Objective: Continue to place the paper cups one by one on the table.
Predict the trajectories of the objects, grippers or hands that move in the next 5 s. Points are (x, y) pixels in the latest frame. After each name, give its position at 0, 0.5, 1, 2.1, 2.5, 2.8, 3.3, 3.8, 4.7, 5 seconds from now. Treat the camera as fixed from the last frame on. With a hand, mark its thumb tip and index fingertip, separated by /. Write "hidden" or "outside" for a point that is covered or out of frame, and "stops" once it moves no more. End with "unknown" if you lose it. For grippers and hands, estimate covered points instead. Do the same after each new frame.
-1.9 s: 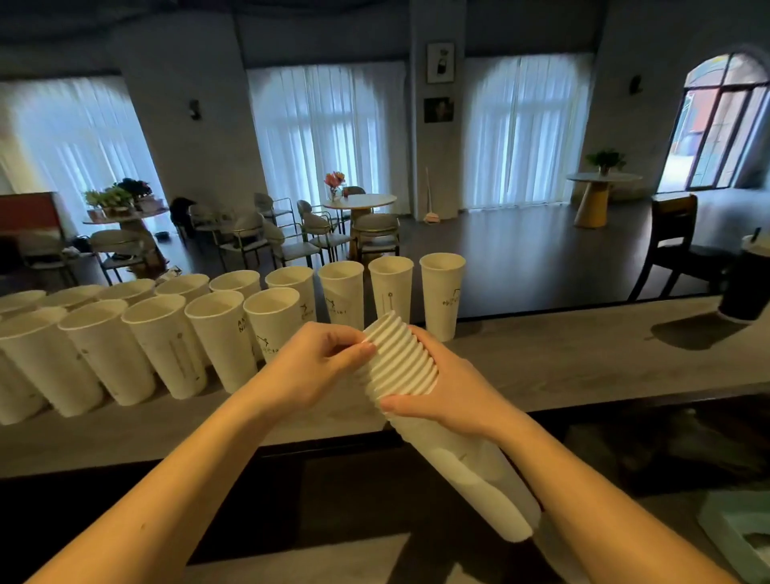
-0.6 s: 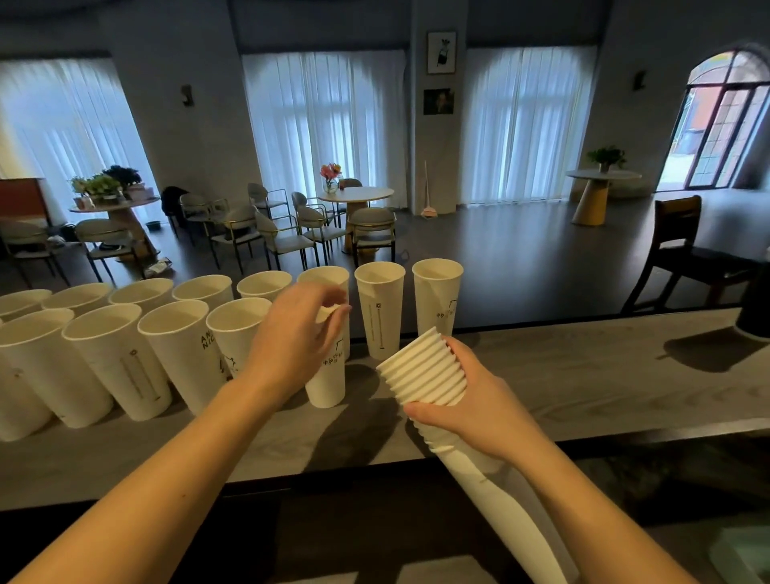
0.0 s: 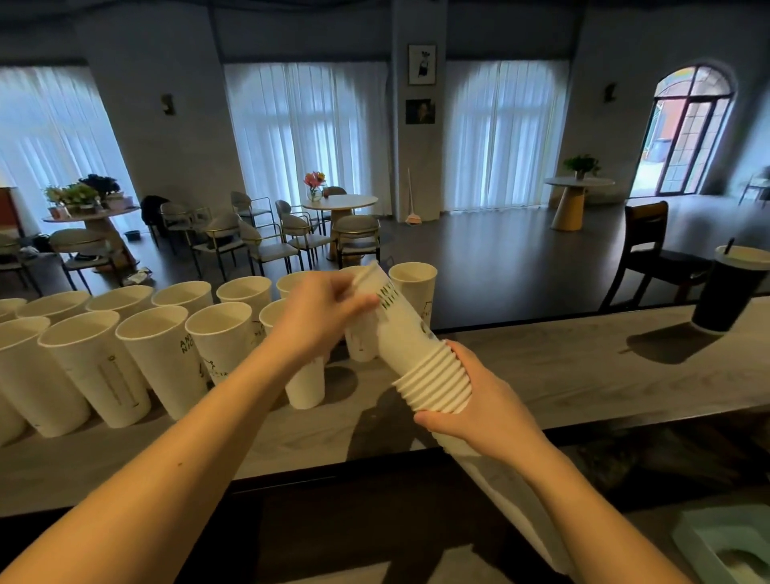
stack of white paper cups: (484, 458) (498, 448) (487, 441) (519, 458) (421, 486) (250, 518) outside outside outside outside
white paper cup: (392, 318) (370, 349) (361, 343) stops
left hand: (377, 293)/(378, 290) (386, 322)/(380, 312) (447, 321)/(450, 333) (465, 304)/(452, 283) (379, 363)/(386, 385) (170, 404)/(189, 426) outside outside outside outside
right hand: (412, 419)/(434, 341) (433, 405)/(457, 333) (417, 389)/(445, 326) (447, 391)/(486, 336) (345, 425)/(374, 346) (159, 485)/(209, 380) outside outside outside outside

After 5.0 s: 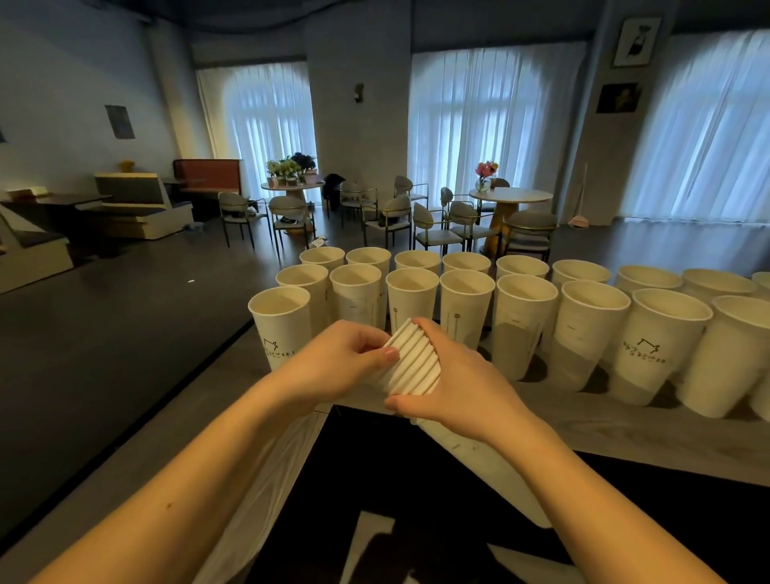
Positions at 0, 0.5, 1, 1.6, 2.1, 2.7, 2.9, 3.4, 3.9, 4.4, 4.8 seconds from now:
stack of white paper cups: (463, 431) (505, 448) (509, 440) (509, 432) (552, 449) (560, 449) (566, 454) (631, 462) (632, 461) (661, 461) (748, 476)
white paper cup: hidden (387, 314) (342, 347) (339, 339) stops
white paper cup: hidden hidden hidden hidden (409, 361) (399, 347) stops
white paper cup: hidden hidden hidden hidden hidden hidden hidden (497, 311) (465, 359) (464, 345) (464, 345)
left hand: (397, 346)/(408, 360) (361, 283)/(363, 283) (350, 332)/(356, 314) (457, 361)/(461, 353) (423, 356)/(433, 317) (495, 340)/(489, 321) (514, 358)/(519, 385) (516, 304)/(501, 269) (493, 356)/(488, 325) (597, 363)/(603, 389) (586, 334)/(583, 318)
right hand: (387, 401)/(406, 313) (429, 411)/(449, 329) (435, 405)/(458, 319) (432, 403)/(454, 322) (476, 403)/(515, 333) (474, 396)/(509, 336) (476, 407)/(489, 348) (544, 413)/(564, 343) (541, 399)/(574, 323) (560, 408)/(588, 313) (640, 429)/(668, 350)

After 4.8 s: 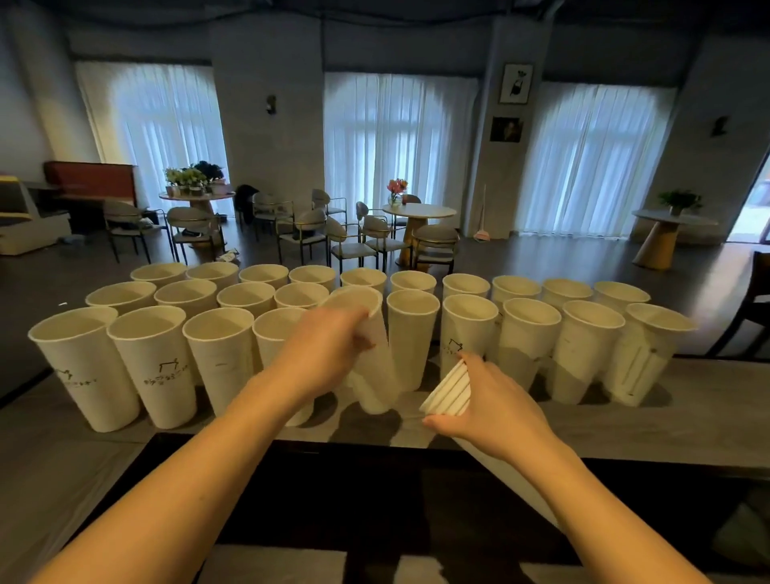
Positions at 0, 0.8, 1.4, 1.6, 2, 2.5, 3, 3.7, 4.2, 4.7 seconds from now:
stack of white paper cups: (496, 448) (530, 453) (582, 466) (579, 467) (587, 469) (597, 437) (611, 460) (619, 446) (649, 439) (697, 471)
white paper cup: hidden hidden (472, 352) (436, 385) (432, 380) (430, 369) stops
white paper cup: hidden hidden hidden hidden hidden hidden (514, 365) (519, 389) (525, 370) (525, 370)
white paper cup: hidden hidden hidden hidden hidden hidden hidden hidden (647, 365) (599, 388)
left hand: (374, 338)/(376, 324) (486, 372)/(484, 399) (462, 335)/(459, 320) (448, 373)/(442, 358) (449, 369)/(434, 335) (561, 380)/(553, 403) (530, 355)/(523, 327) (573, 351)/(552, 321) (613, 375)/(614, 370) (595, 375)/(582, 352)
right hand: (419, 419)/(454, 347) (444, 423)/(464, 343) (501, 426)/(515, 364) (500, 423)/(513, 363) (512, 433)/(526, 359) (527, 425)/(540, 327) (546, 429)/(564, 360) (549, 413)/(570, 352) (580, 427)/(587, 356) (617, 426)/(639, 367)

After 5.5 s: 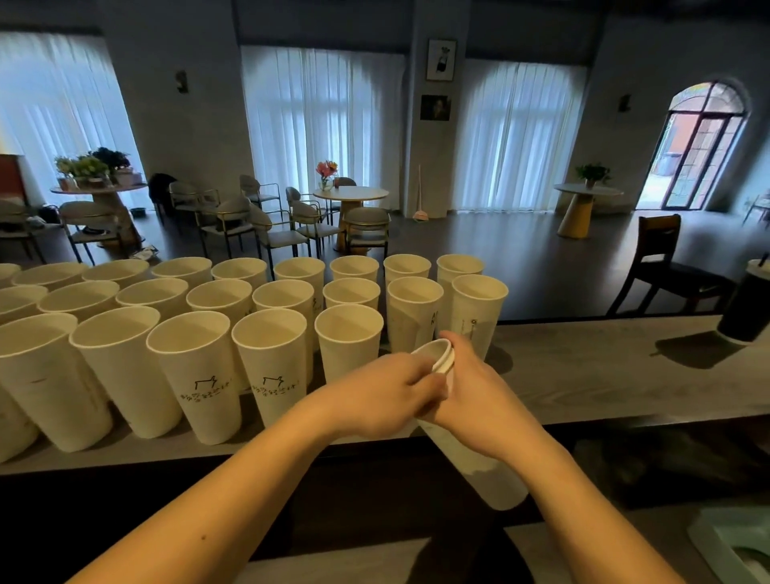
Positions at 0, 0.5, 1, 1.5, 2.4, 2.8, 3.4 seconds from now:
stack of white paper cups: (472, 436) (491, 444) (507, 444) (512, 408) (541, 388) (498, 358) (489, 361)
white paper cup: hidden hidden hidden (456, 348) (432, 349) (427, 366) (422, 366)
left hand: (453, 378)/(449, 398) (475, 389)/(469, 405) (464, 369)/(476, 395) (469, 362)/(483, 378) (445, 323)/(442, 328) (451, 357)/(451, 337) (430, 363)/(443, 333)
right hand: (403, 401)/(437, 322) (417, 413)/(445, 334) (432, 408)/(450, 341) (443, 407)/(445, 326) (490, 344)/(541, 295) (482, 339)/(532, 298) (474, 349)/(516, 314)

